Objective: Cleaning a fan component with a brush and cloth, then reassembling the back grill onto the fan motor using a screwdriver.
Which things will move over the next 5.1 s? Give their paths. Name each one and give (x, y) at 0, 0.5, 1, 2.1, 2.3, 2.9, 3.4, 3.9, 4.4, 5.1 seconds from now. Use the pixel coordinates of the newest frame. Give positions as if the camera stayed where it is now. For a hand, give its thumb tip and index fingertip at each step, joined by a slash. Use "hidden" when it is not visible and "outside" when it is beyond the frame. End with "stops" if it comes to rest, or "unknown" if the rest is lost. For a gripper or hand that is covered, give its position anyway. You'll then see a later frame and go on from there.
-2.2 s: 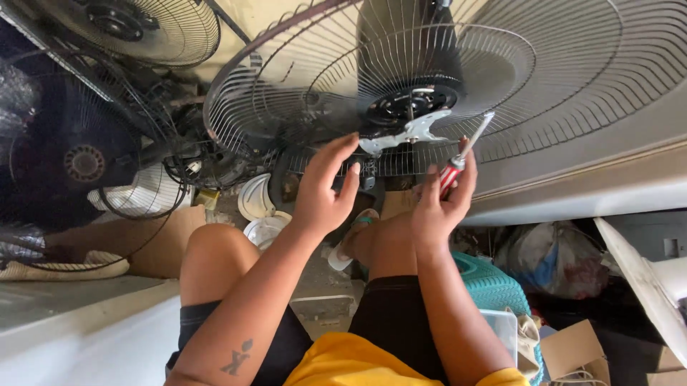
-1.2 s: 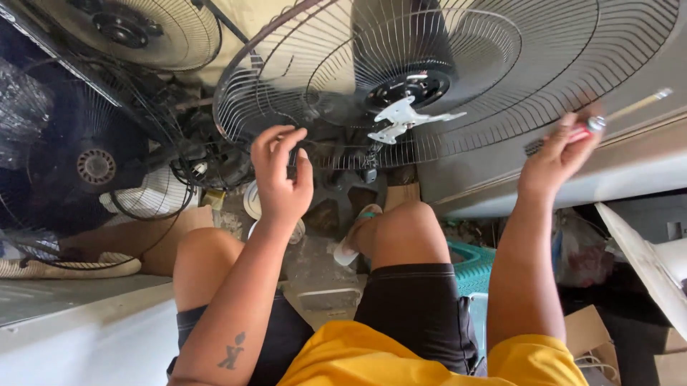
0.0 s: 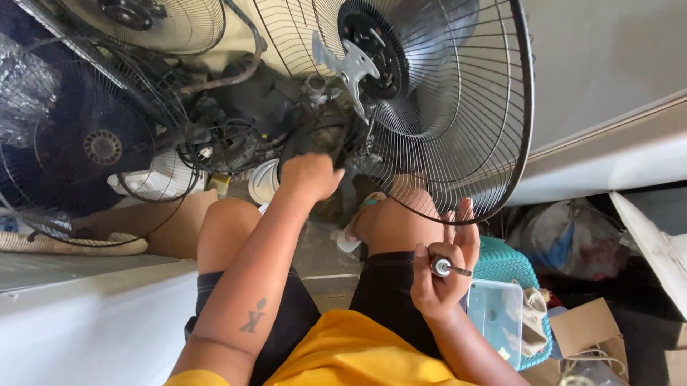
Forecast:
screwdriver with red stars-and-stripes handle: (443, 267) (440, 267) (444, 270) (418, 136) (412, 131) (402, 129) (400, 130) (402, 127) (403, 128) (404, 116)
left hand: (342, 170)/(321, 183) (361, 150)/(360, 131) (362, 93)/(325, 43) (363, 92)/(344, 54) (364, 91)/(343, 53) (361, 92)/(343, 52) (362, 92)/(342, 51) (363, 92)/(341, 52) (364, 93)/(342, 52) (362, 93)/(345, 58)
right hand: (426, 250)/(425, 254) (423, 250)/(421, 256) (430, 248)/(430, 256) (417, 162)/(431, 140) (417, 152)/(429, 132) (410, 149)/(419, 130) (409, 150)/(418, 131) (410, 147)/(419, 130) (412, 149)/(420, 132) (419, 124)/(415, 132)

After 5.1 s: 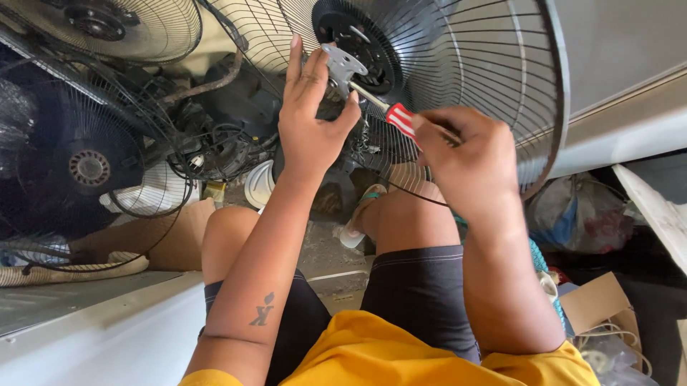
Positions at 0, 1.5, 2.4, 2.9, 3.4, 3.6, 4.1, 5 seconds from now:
screwdriver with red stars-and-stripes handle: (399, 116) (506, 211) (473, 219) (473, 218) (477, 217) (477, 218) (474, 209) (469, 147)
silver three-armed fan blade hub: (340, 71) (348, 76) (347, 73) (352, 83) (355, 82) (352, 87) (354, 83) (358, 80)
left hand: (351, 93)/(330, 57) (378, 152)/(369, 131) (362, 124)/(334, 85) (349, 159)/(332, 162) (342, 127)/(307, 101) (338, 207)/(340, 229) (346, 101)/(319, 69) (343, 98)/(353, 62)
right hand: (416, 123)/(412, 132) (504, 234)/(505, 238) (482, 240)/(477, 242) (484, 238)/(480, 241) (485, 237)/(483, 239) (487, 235)/(484, 239) (481, 228)/(480, 228) (472, 165)/(524, 142)

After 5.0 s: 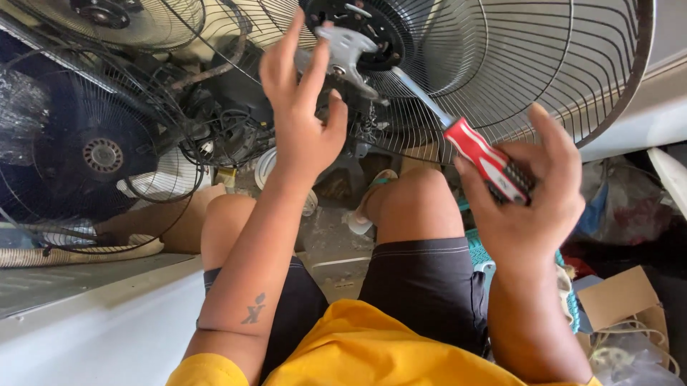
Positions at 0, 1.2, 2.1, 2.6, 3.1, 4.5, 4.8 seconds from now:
screwdriver with red stars-and-stripes handle: (459, 133) (415, 215) (356, 117) (359, 109) (350, 99) (327, 101) (336, 101)
silver three-armed fan blade hub: (342, 60) (310, 42) (316, 44) (318, 40) (323, 42) (329, 43) (330, 44)
black fan head with wire back grill: (363, 28) (348, 46) (337, 30) stops
left hand: (328, 80)/(329, 40) (328, 68)/(316, 17) (334, 66)/(310, 14) (335, 69)/(301, 14) (338, 69)/(303, 5) stops
right hand: (464, 154)/(520, 128) (421, 237)/(438, 223) (359, 137)/(372, 121) (378, 112)/(381, 107) (364, 116)/(349, 109) (342, 130)/(347, 87) (360, 124)/(401, 77)

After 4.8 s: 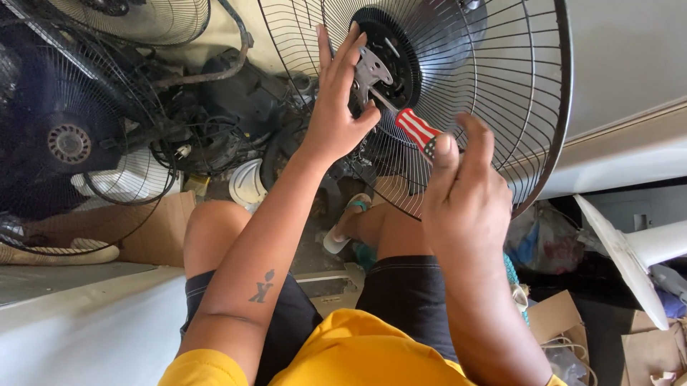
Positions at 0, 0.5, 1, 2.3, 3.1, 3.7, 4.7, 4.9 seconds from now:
right hand: (436, 143)/(462, 112) (432, 145)/(459, 112) (419, 141)/(456, 107) (421, 148)/(417, 117) (428, 146)/(421, 122) (424, 146)/(436, 116) (417, 150)/(460, 111) (435, 147)/(457, 115)

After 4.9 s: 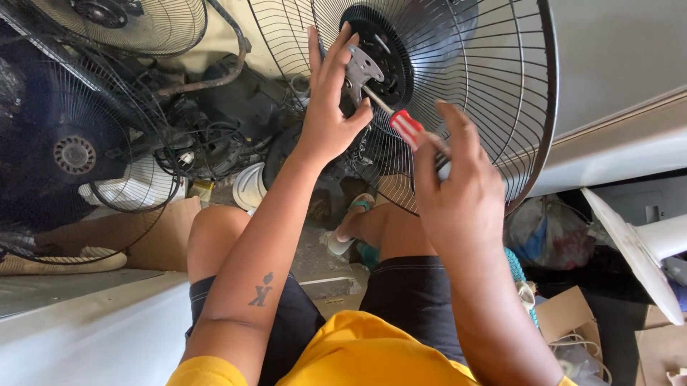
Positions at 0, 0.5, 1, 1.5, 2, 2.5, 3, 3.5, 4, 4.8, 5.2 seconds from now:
screwdriver with red stars-and-stripes handle: (404, 124) (396, 128) (399, 122) (399, 122) (395, 133) (392, 141) (395, 142) (399, 142) (431, 187) (588, 371) (551, 366)
silver three-armed fan blade hub: (361, 74) (360, 72) (361, 72) (360, 72) (361, 72) (358, 71) (360, 71) (359, 72) (356, 73) (364, 95) (364, 95)
left hand: (365, 92)/(358, 38) (366, 93)/(357, 36) (366, 92)/(357, 39) (365, 93)/(358, 37) (366, 92)/(359, 39) (374, 92)/(358, 39) (377, 94)/(359, 39) (376, 92)/(358, 41) (368, 91)/(354, 46) (396, 171)/(401, 151) (493, 325)/(519, 313)
right hand: (425, 140)/(446, 106) (391, 150)/(410, 114) (397, 142)/(429, 108) (395, 145)/(411, 112) (394, 153)/(415, 128) (394, 161)/(409, 148) (399, 159)/(412, 148) (401, 162)/(416, 150) (439, 211)/(457, 200) outside/(607, 385) (564, 385)/(566, 375)

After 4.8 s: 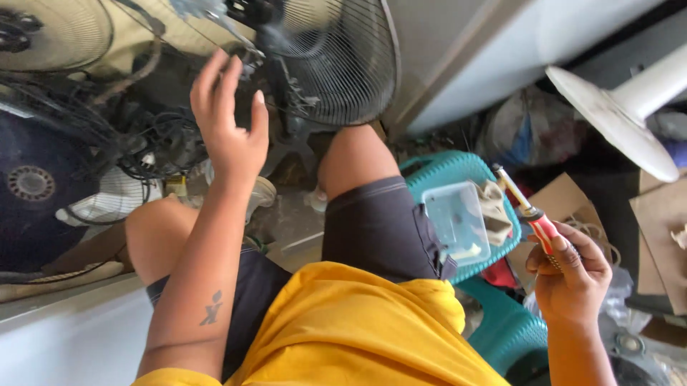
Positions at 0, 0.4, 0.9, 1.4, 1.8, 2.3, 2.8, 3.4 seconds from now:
screwdriver with red stars-and-stripes handle: (536, 222) (511, 231) (504, 240) (474, 211) (467, 198) (457, 208) stops
left hand: (258, 91)/(246, 65) (449, 214)/(469, 193) (451, 201)/(443, 208) (438, 206)/(437, 193) (424, 231)/(425, 194) (344, 161)/(341, 134) (209, 121)/(206, 107) (183, 110)/(175, 94)
right hand: (554, 240)/(551, 227) (520, 243)/(523, 233) (510, 247)/(518, 239) (491, 231)/(493, 215) (463, 227)/(474, 201) (477, 225)/(473, 208) (505, 205)/(513, 194) (498, 203)/(504, 202)

